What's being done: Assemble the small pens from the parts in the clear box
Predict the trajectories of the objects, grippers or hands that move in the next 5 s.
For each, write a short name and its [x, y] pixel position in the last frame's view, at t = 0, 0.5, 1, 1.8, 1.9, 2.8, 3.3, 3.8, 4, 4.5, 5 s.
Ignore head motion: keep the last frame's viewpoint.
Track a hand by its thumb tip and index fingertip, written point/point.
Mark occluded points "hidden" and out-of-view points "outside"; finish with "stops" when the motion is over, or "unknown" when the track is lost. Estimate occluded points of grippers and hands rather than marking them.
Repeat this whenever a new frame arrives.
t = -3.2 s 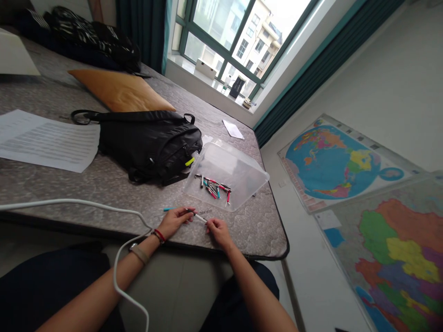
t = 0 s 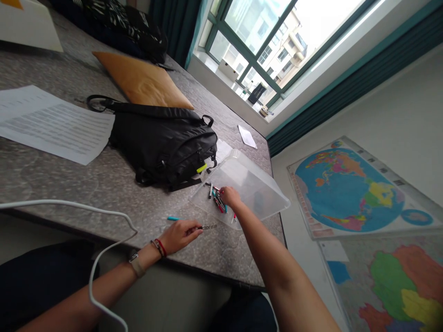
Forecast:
left hand: [201, 232]/[202, 231] [204, 231]/[204, 232] [205, 231]/[204, 234] [205, 236]/[206, 233] [205, 236]/[206, 233] [203, 252]/[203, 251] [202, 261]/[203, 259] [203, 259]/[201, 259] [202, 261]/[200, 261] [206, 261]/[205, 259] [203, 263]/[199, 268]
right hand: [221, 195]/[220, 194] [220, 195]/[218, 195] [214, 212]/[211, 210] [213, 231]/[211, 230] [212, 231]/[210, 232] [207, 247]/[205, 257] [208, 258]/[205, 265] [208, 259]/[206, 265] [206, 259]/[206, 268] [209, 258]/[206, 264] [223, 267]/[221, 271]

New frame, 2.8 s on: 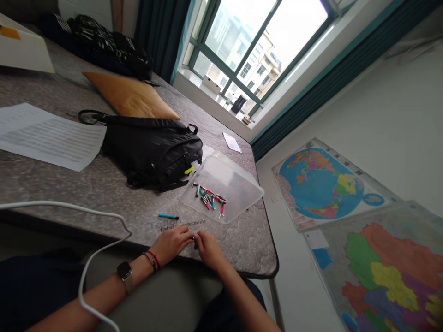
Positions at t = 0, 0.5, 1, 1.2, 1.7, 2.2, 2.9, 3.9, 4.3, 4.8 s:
white pen with black grip: hidden hidden hidden hidden [196, 245] [195, 246] [193, 246] [199, 263] [196, 254] [191, 222]
left hand: [191, 240]/[192, 240] [191, 249]/[192, 248] [192, 247]/[190, 248] [191, 249]/[190, 249] [194, 247]/[193, 247] [192, 249]/[189, 255] [191, 244]/[187, 247] [195, 268]/[193, 269] [194, 254]/[191, 254] [194, 225]/[193, 226]
right hand: [195, 235]/[194, 244] [196, 245]/[194, 252] [197, 246]/[195, 252] [194, 246]/[195, 255] [197, 244]/[195, 250] [209, 249]/[207, 253] [203, 252]/[204, 262] [213, 266]/[214, 271] [208, 261]/[211, 269] [223, 207]/[221, 209]

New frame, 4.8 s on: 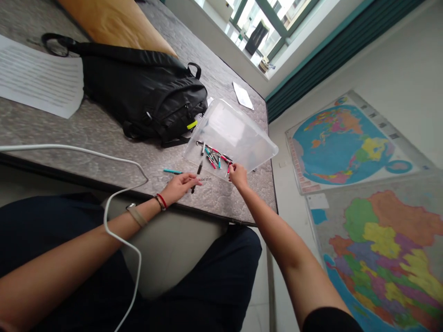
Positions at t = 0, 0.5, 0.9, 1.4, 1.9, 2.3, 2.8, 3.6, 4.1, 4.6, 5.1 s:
white pen with black grip: [197, 177] [185, 166] [187, 169] [187, 170] [186, 168] [185, 168] [185, 170] [190, 176] [196, 183] stops
left hand: [200, 180]/[199, 181] [190, 168]/[190, 167] [192, 171]/[190, 168] [193, 171]/[191, 169] [193, 171]/[191, 168] [192, 170]/[190, 168] [193, 170]/[191, 170] [198, 179]/[194, 177] [205, 188]/[197, 183] [201, 184]/[194, 180] [199, 183]/[194, 180]
right hand: [231, 165]/[228, 168] [229, 163]/[228, 164] [229, 162]/[229, 164] [231, 162]/[228, 159] [219, 158]/[220, 159] [220, 159]/[222, 160] [218, 157]/[220, 158] [214, 192]/[214, 194] [213, 192]/[213, 189] [210, 189]/[208, 189] [208, 190]/[207, 188]

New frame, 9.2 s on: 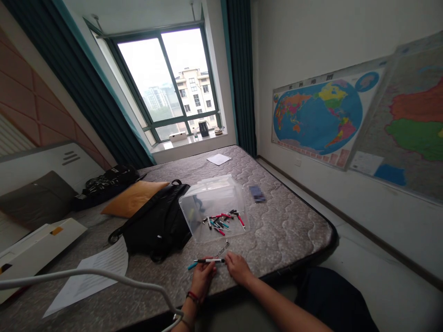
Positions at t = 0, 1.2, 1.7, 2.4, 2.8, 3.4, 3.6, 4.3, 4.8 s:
white pen with black grip: [210, 261] [210, 260] [209, 260] [210, 261] [207, 274] [170, 271] [171, 272] stops
right hand: [227, 256]/[226, 265] [226, 256]/[225, 264] [226, 256]/[225, 263] [252, 245]/[251, 247] [258, 241]/[257, 233] stops

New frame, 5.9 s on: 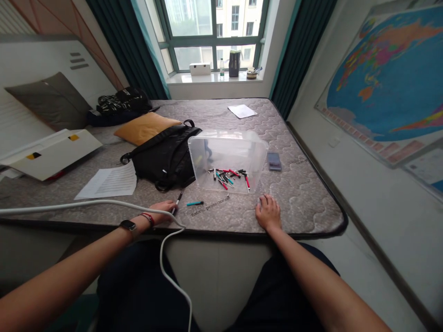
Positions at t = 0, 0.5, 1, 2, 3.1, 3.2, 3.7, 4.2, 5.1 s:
teal pen barrel: hidden hidden hidden hidden hidden hidden [230, 169] [197, 202] [200, 207]
left hand: [170, 219]/[177, 211] [170, 219]/[177, 213] [169, 217]/[178, 213] [166, 217]/[170, 207] [234, 178]/[233, 178] [234, 178]/[232, 178] [231, 172]/[231, 170] [197, 204]/[197, 203] [198, 211]/[200, 207]

